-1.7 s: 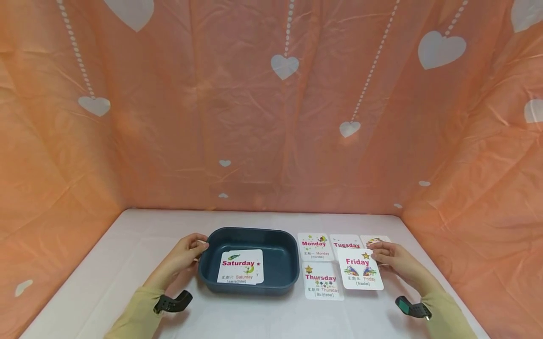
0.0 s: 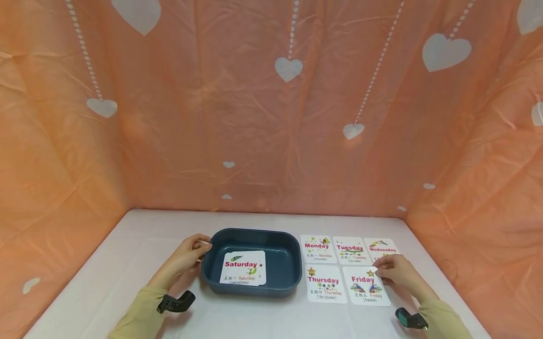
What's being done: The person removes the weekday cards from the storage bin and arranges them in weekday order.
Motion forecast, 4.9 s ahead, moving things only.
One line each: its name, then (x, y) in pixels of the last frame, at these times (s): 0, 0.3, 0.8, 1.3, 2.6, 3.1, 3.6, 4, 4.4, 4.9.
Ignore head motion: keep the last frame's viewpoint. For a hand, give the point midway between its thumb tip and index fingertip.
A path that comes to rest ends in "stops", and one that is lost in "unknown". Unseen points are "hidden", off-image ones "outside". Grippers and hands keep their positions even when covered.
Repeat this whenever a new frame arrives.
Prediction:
right hand: (373, 272) (372, 273) (373, 274) (373, 274) (326, 229) (279, 231) (260, 243) (256, 246) (251, 247) (247, 247)

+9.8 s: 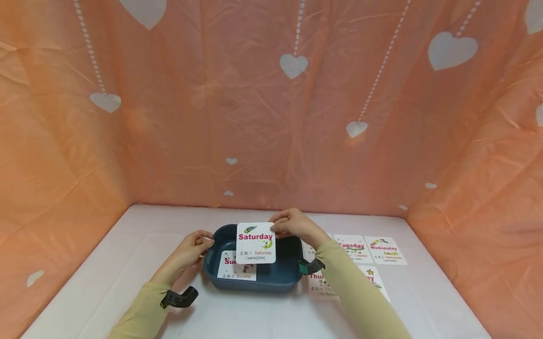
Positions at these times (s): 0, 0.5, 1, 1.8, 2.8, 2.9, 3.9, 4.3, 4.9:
Saturday flashcard: (255, 243) (285, 231) (317, 231) (372, 246) (402, 271) (404, 273) (405, 283) stops
right hand: (266, 227) (292, 213) (326, 214) (377, 231) (407, 257) (409, 259) (409, 269) stops

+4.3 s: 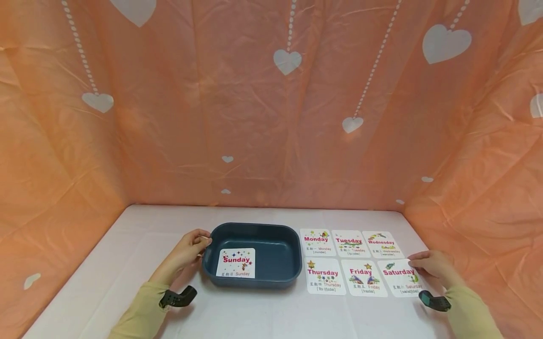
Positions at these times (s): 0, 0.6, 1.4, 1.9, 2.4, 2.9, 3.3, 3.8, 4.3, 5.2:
right hand: (406, 264) (406, 264) (405, 265) (406, 259) (381, 238) (334, 218) (291, 218) (263, 225) (247, 235) (246, 248)

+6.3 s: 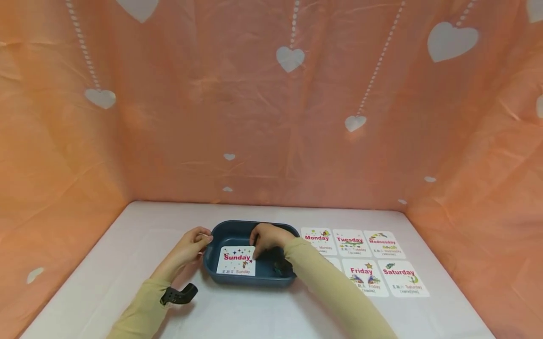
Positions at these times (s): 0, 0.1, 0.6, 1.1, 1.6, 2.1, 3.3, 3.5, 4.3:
Sunday flashcard: (237, 261) (237, 260) (237, 260) (237, 261) (237, 258) (253, 244) (329, 278) (333, 292) (338, 320)
right hand: (249, 253) (249, 253) (249, 253) (250, 254) (251, 247) (262, 225) (340, 256) (343, 268) (348, 297)

